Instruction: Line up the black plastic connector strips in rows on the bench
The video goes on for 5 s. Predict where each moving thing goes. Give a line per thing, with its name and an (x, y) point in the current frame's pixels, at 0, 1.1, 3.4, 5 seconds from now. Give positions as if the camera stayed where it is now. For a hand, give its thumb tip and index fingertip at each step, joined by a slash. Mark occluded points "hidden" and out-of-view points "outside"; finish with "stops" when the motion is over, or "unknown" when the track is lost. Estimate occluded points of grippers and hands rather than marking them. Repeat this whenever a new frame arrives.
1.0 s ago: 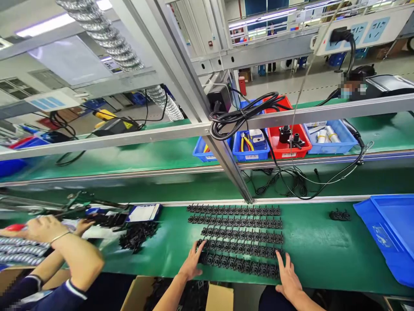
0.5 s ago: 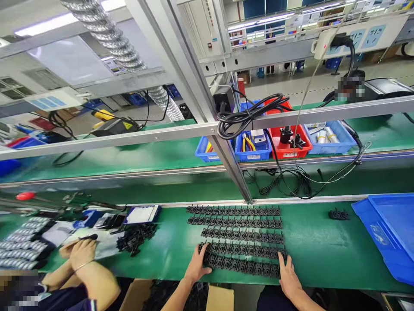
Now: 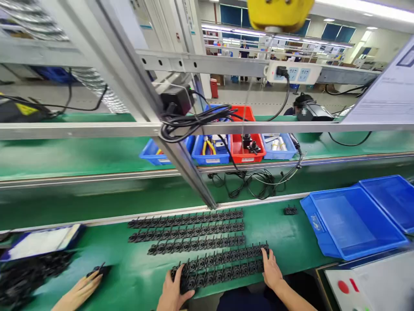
black plastic connector strip: (223, 276) (282, 260) (280, 254) (280, 254)
black plastic connector strip: (223, 258) (281, 245) (277, 239) (277, 239)
black plastic connector strip: (196, 245) (196, 245) (197, 241) (269, 230)
left hand: (187, 290)/(181, 267) (232, 271)/(220, 253) (157, 256)/(143, 238) (236, 243)/(221, 238)
right hand: (269, 278)/(263, 250) (308, 254)/(305, 236) (246, 244)/(246, 225) (295, 229)/(296, 222)

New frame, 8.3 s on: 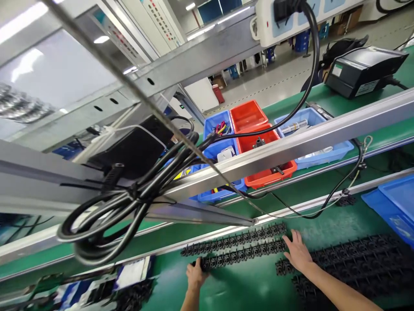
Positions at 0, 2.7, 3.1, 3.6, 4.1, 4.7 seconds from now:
black plastic connector strip: (243, 255) (312, 244) stops
black plastic connector strip: (233, 241) (229, 243) (240, 242) (261, 235) (289, 229) (307, 226)
right hand: (291, 253)/(284, 238) (274, 253)/(265, 230) (275, 250)/(268, 230) (302, 234)/(295, 222) (330, 224)/(324, 214) (352, 219)/(343, 210)

